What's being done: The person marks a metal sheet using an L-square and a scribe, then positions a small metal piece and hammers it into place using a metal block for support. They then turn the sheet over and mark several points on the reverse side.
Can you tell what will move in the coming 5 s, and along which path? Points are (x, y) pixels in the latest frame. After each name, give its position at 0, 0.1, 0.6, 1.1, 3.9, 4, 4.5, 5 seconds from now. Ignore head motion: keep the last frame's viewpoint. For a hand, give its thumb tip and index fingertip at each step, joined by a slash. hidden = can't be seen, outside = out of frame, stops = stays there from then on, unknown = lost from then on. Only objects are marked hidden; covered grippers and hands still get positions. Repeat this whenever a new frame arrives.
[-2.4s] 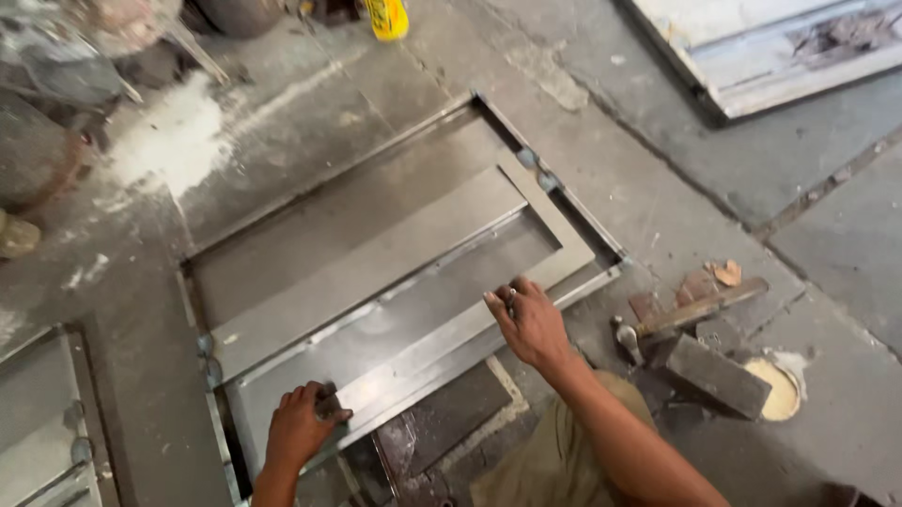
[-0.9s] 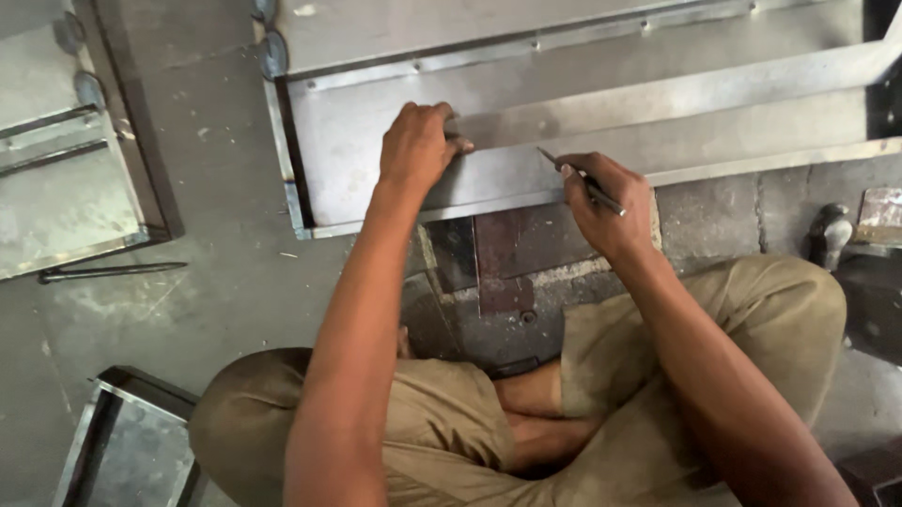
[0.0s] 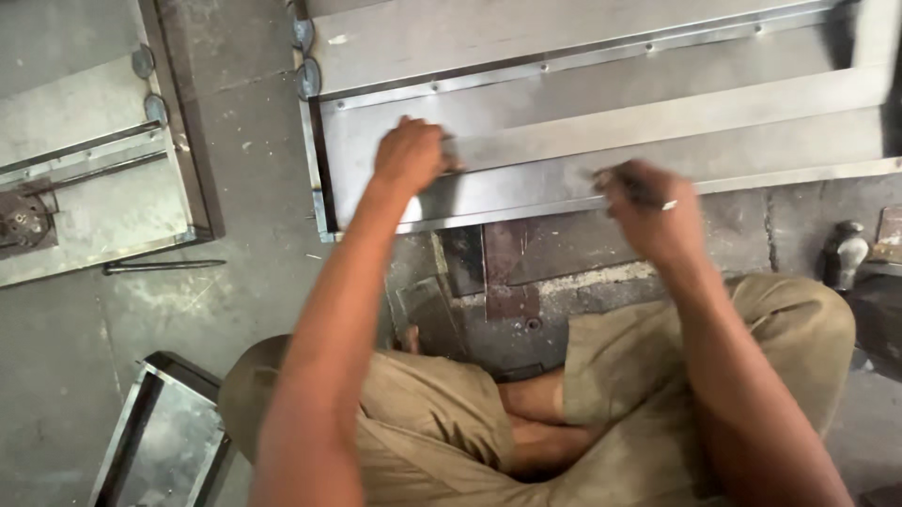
steel L-square: (691, 117) (609, 132) (436, 202) (423, 206) (473, 131) (525, 73) outside outside
thin metal scribe: (631, 189) (681, 159) (671, 151) (574, 118) (610, 38) outside outside outside
left hand: (454, 166)/(438, 146) (398, 181)/(381, 158) (427, 206)/(406, 197) (408, 213)/(391, 199) outside (247, 126)/(183, 81) (417, 36)/outside outside
right hand: (604, 172)/(601, 173) (657, 141)/(647, 144) (654, 130)/(645, 131) (558, 114)/(564, 112) (617, 0)/outside outside outside outside

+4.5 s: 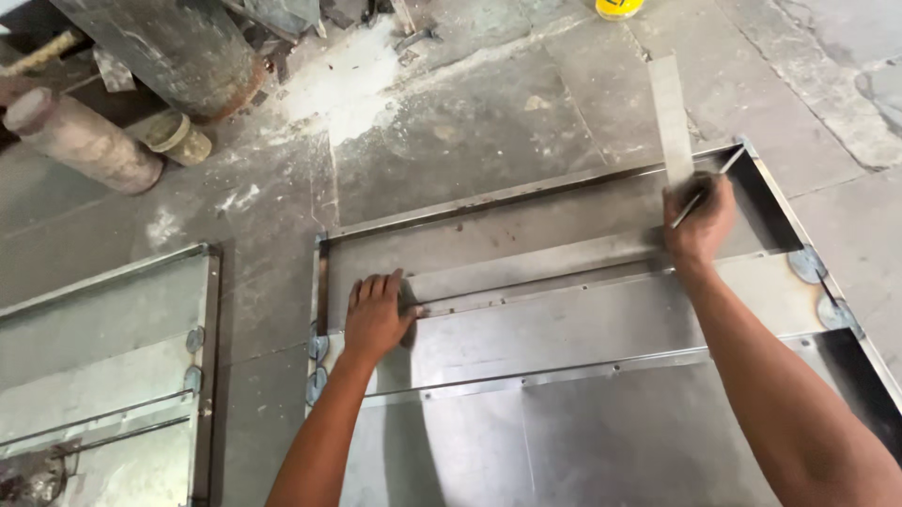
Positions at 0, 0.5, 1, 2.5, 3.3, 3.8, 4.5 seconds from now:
steel L-square: (571, 258) (638, 226) (625, 224) (408, 308) (401, 315) stops
thin metal scribe: (698, 200) (649, 275) (627, 279) (600, 338) (494, 240) (468, 226) (498, 252)
left hand: (422, 315)/(401, 279) (479, 271)/(464, 241) (452, 273)/(435, 247) (434, 291)/(415, 287) (440, 299)/(426, 298) stops
right hand: (666, 185)/(691, 172) (631, 260)/(623, 245) (607, 261)/(600, 253) (582, 315)/(583, 318) (485, 244)/(491, 242) (467, 221)/(470, 220) (487, 251)/(490, 250)

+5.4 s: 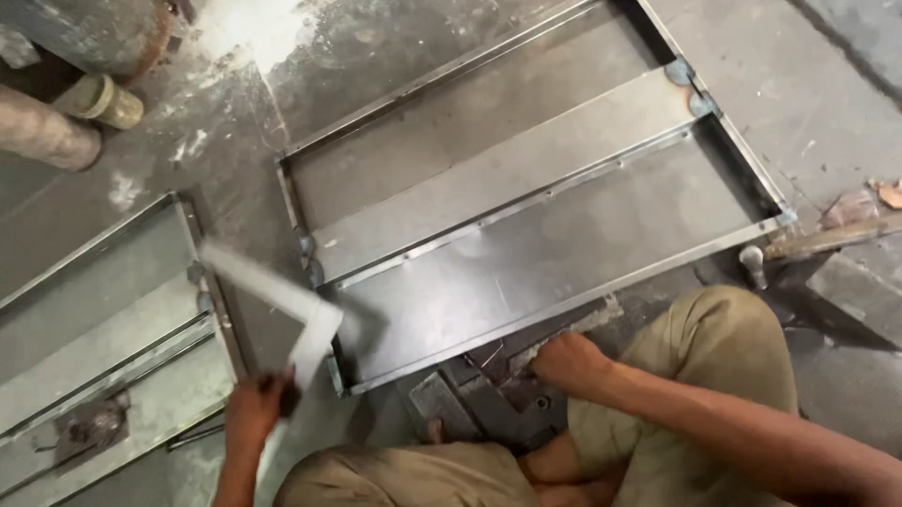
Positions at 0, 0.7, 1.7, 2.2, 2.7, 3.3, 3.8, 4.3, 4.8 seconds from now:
steel L-square: (310, 345) (311, 418) stops
ball-peen hammer with wooden handle: (817, 242) (817, 242) (799, 244) (592, 142) (542, 192) stops
rusty notched metal plate: (514, 380) (514, 380) (466, 290) (512, 235) (513, 233) (525, 259) (535, 264) stops
left hand: (293, 366)/(287, 380) (395, 352)/(383, 354) (458, 297)/(459, 291) (500, 241)/(478, 232) (468, 232)/(453, 241) (490, 291)/(479, 285) (485, 284)/(480, 278) (487, 288)/(484, 282) (489, 292)/(483, 287)
right hand: (557, 369)/(555, 366) (514, 286)/(513, 275) (781, 249)/(773, 229) (560, 172)/(557, 158) (561, 209)/(554, 197) (579, 256)/(580, 236) (579, 254)/(585, 242) stops

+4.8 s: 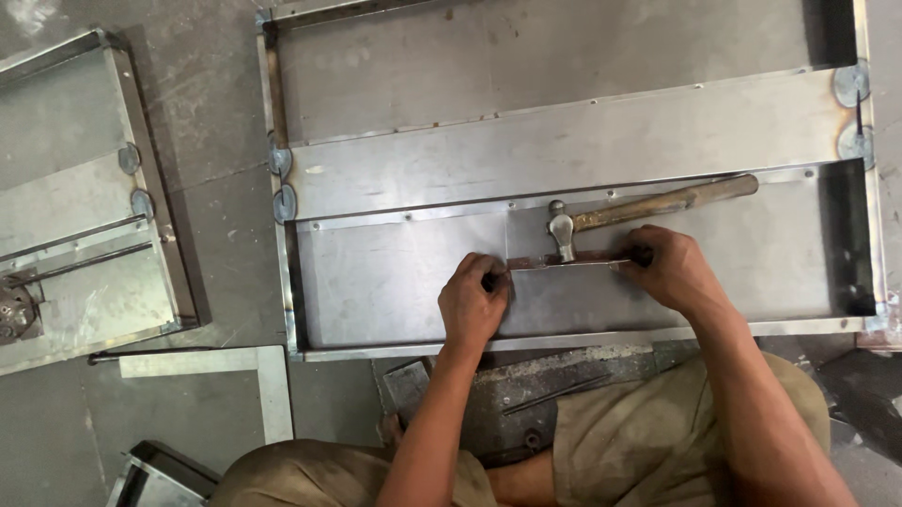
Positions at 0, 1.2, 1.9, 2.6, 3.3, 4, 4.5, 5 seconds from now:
ball-peen hammer with wooden handle: (641, 210) (651, 215) outside outside outside outside outside outside
rusty notched metal plate: (568, 262) (566, 260) (867, 391) (841, 399) (859, 409) (861, 395) (871, 407) (871, 407)
left hand: (505, 279)/(500, 270) (518, 271)/(514, 259) (842, 441)/(831, 413) (861, 434)/(782, 379) (852, 428)/(812, 373) (878, 445)/(834, 379) (900, 456)/(828, 376) (897, 449)/(822, 377)
right hand: (622, 267)/(628, 249) (634, 231)/(618, 201) outside outside outside outside outside outside

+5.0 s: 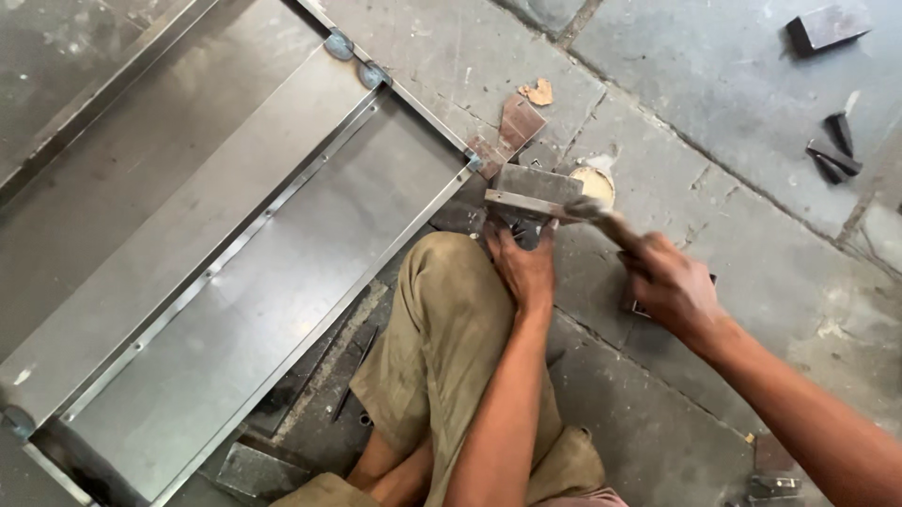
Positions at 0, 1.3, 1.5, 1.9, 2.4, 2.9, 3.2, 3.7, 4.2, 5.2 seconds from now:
ball-peen hammer with wooden handle: (634, 246) (617, 263) (517, 204) (339, 189) (322, 218) (298, 205) stops
rusty notched metal plate: (530, 208) (402, 215) (264, 265) (291, 276) (290, 281) (278, 284) (282, 280) (273, 272) (279, 267) (281, 268)
left hand: (553, 221)/(497, 213) (399, 228)/(393, 221) (267, 265)/(264, 262) (269, 273)/(258, 265) (289, 279)/(261, 276) (258, 324)/(248, 320) (255, 319)/(248, 315) (242, 314)/(237, 311) (244, 313)/(238, 312) (254, 312)/(248, 310)
right hand: (627, 255)/(619, 216) (600, 282)/(620, 262) (512, 221)/(523, 202) (335, 204)/(330, 176) (319, 234)/(302, 223) (339, 245)/(325, 233) (343, 237)/(328, 227) (335, 233)/(334, 217) (342, 231)/(342, 214) (334, 235)/(333, 217)

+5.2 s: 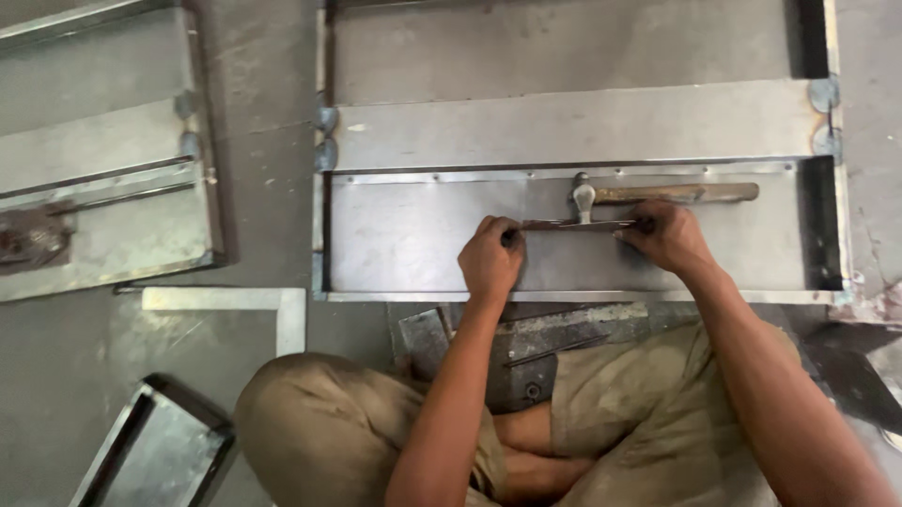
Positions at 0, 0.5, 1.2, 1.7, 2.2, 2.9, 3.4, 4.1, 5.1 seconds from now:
rusty notched metal plate: (877, 306) (877, 306) (877, 306) outside (715, 244) (356, 155) (417, 100) (568, 43) (571, 44)
small rectangular steel block: (424, 342) (424, 342) (424, 342) (424, 342) (424, 342) (424, 342) (439, 335) (588, 49) (575, 72)
left hand: (520, 236)/(516, 230) (388, 277)/(385, 268) (446, 380)/(444, 364) (372, 364)/(371, 348) (202, 320)/(198, 294) (310, 178)/(316, 168) (365, 153)/(366, 137) (528, 35)/(542, 21) (505, 77)/(509, 60)
right hand: (619, 232)/(630, 217) (685, 283)/(692, 270) (673, 470)/(690, 440) outside unknown

